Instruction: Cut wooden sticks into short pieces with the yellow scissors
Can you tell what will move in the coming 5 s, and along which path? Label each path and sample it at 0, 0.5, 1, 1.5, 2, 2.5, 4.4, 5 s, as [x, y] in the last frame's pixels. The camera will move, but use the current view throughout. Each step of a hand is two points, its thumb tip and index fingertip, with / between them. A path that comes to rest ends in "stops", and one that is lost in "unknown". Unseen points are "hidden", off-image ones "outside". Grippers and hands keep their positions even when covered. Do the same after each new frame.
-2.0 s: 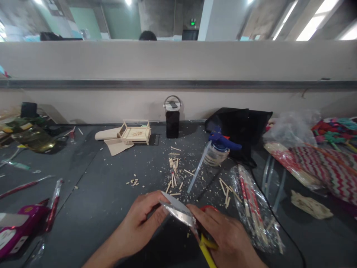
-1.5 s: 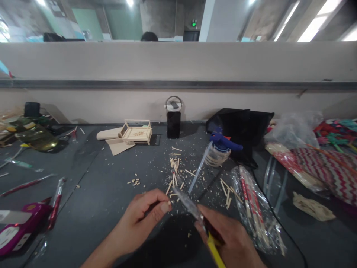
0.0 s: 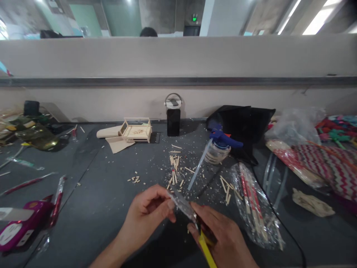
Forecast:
yellow and red handled scissors: [195, 219] [193, 222] [190, 221] [209, 215] [213, 221] [235, 224] [220, 207] [203, 183]
tiny wooden stick piece: [170, 200] [168, 201] [166, 201] [165, 202] [135, 181] hidden hidden hidden
short wooden stick: [188, 231] [188, 231] [188, 231] [188, 231] [188, 231] [188, 231] [187, 211] [185, 204]
left hand: [174, 202]/[173, 204] [175, 210]/[177, 212] [173, 211]/[176, 213] [163, 201]/[167, 207] [134, 186]/[137, 184] [112, 183]/[115, 180] [180, 208]/[183, 214] [188, 216]/[192, 197]
right hand: [195, 224]/[187, 206] [194, 226]/[184, 206] [198, 231]/[183, 206] [199, 219]/[195, 210] [202, 226]/[199, 213] [224, 227]/[218, 206] [201, 217]/[202, 197] [190, 193]/[188, 174]

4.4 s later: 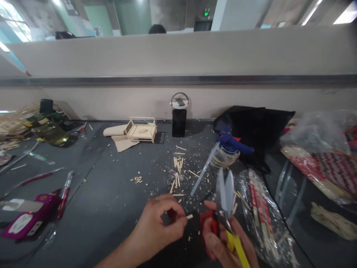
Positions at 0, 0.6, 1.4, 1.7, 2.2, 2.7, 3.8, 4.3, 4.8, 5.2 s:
yellow and red handled scissors: [224, 219] [207, 192] [193, 248] [185, 244] [181, 238] [182, 237] [188, 236] [187, 226] [194, 219] [195, 221]
short wooden stick: [189, 217] [187, 210] [166, 201] [172, 215] [173, 220] hidden hidden hidden [180, 199] [179, 199]
left hand: [181, 215]/[184, 222] [189, 227]/[193, 206] [164, 216]/[173, 197] [168, 234]/[178, 216] [171, 236]/[184, 224] [173, 217]/[181, 216] [181, 211]/[192, 219] [176, 205]/[181, 209] [177, 205]/[184, 201] [174, 203]/[181, 201]
right hand: [203, 228]/[205, 205] [192, 202]/[191, 180] outside/[178, 254] outside/[167, 247] [182, 254]/[166, 240] [176, 249]/[174, 248] [185, 258]/outside [177, 243]/[179, 243] [186, 231]/[182, 222] [187, 233]/[184, 223]

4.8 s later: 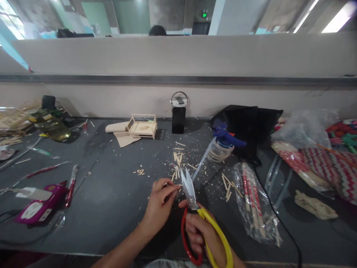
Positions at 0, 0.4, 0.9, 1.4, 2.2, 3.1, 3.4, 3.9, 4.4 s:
yellow and red handled scissors: [192, 203] [194, 204] [197, 207] [202, 201] [189, 206] [189, 206] [191, 203] [186, 202] [186, 201]
short wooden stick: [180, 189] [179, 189] [176, 187] [188, 204] hidden hidden [174, 185] [167, 181] hidden
left hand: [178, 191]/[184, 188] [175, 190]/[181, 188] [175, 186]/[174, 184] [188, 204]/[185, 204] [179, 190]/[177, 188] [182, 194]/[179, 194] [176, 186]/[176, 188] [169, 181]/[172, 186] [173, 184]/[175, 190]
right hand: [186, 213]/[182, 207] [187, 213]/[184, 207] [188, 211]/[184, 206] [193, 204]/[190, 192] [198, 211]/[185, 191] [197, 213]/[184, 195] [196, 211]/[187, 196] [192, 207]/[184, 191] [195, 208]/[183, 189]

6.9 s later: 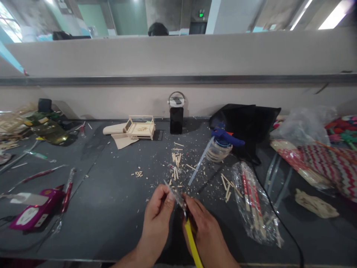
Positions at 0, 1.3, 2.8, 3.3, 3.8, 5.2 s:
yellow and red handled scissors: [184, 209] [190, 208] [187, 212] [188, 213] [189, 215] [190, 217]
left hand: [175, 193]/[176, 200] [169, 185]/[172, 191] [177, 191]/[173, 194] [177, 194]/[173, 195] [178, 193]/[174, 196] [174, 197]/[171, 202]
right hand: [190, 217]/[180, 195] [187, 212]/[181, 200] [189, 216]/[181, 197] [189, 219]/[178, 200] stops

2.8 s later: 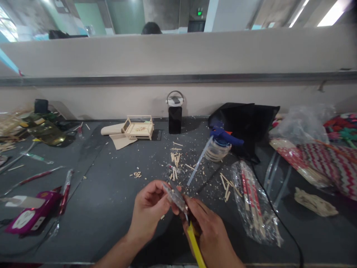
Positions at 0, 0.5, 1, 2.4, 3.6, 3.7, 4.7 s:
yellow and red handled scissors: [186, 213] [186, 214] [187, 216] [188, 218] [188, 219] [188, 219] [203, 214]
left hand: [174, 192]/[171, 196] [175, 196]/[171, 197] [176, 195]/[172, 197] [172, 199]/[169, 204] [172, 202]/[171, 205] [173, 203]/[171, 205] [137, 177]/[140, 177]
right hand: [188, 217]/[180, 198] [187, 220]/[176, 202] [188, 223]/[176, 206] [188, 220]/[178, 204] [187, 222]/[177, 206] [188, 222]/[177, 209] [194, 215]/[192, 206]

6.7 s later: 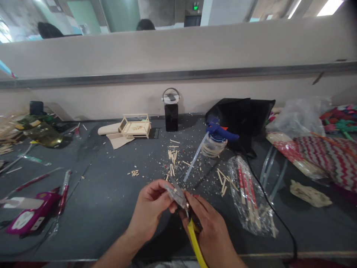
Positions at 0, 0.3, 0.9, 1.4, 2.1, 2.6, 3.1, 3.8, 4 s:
yellow and red handled scissors: [186, 206] [185, 205] [186, 209] [187, 211] [188, 209] [186, 209] [185, 209] [190, 213] [187, 210]
left hand: [177, 192]/[174, 195] [178, 191]/[173, 194] [178, 192]/[176, 197] [177, 194]/[177, 198] [172, 190]/[174, 200] [173, 192]/[176, 202] [171, 192]/[174, 201] stops
right hand: [188, 213]/[182, 192] [187, 212]/[180, 192] [188, 219]/[177, 196] [188, 220]/[176, 203] [186, 213]/[179, 196] [185, 212]/[178, 194] [187, 218]/[177, 201] [187, 215]/[181, 199] [189, 216]/[180, 197]

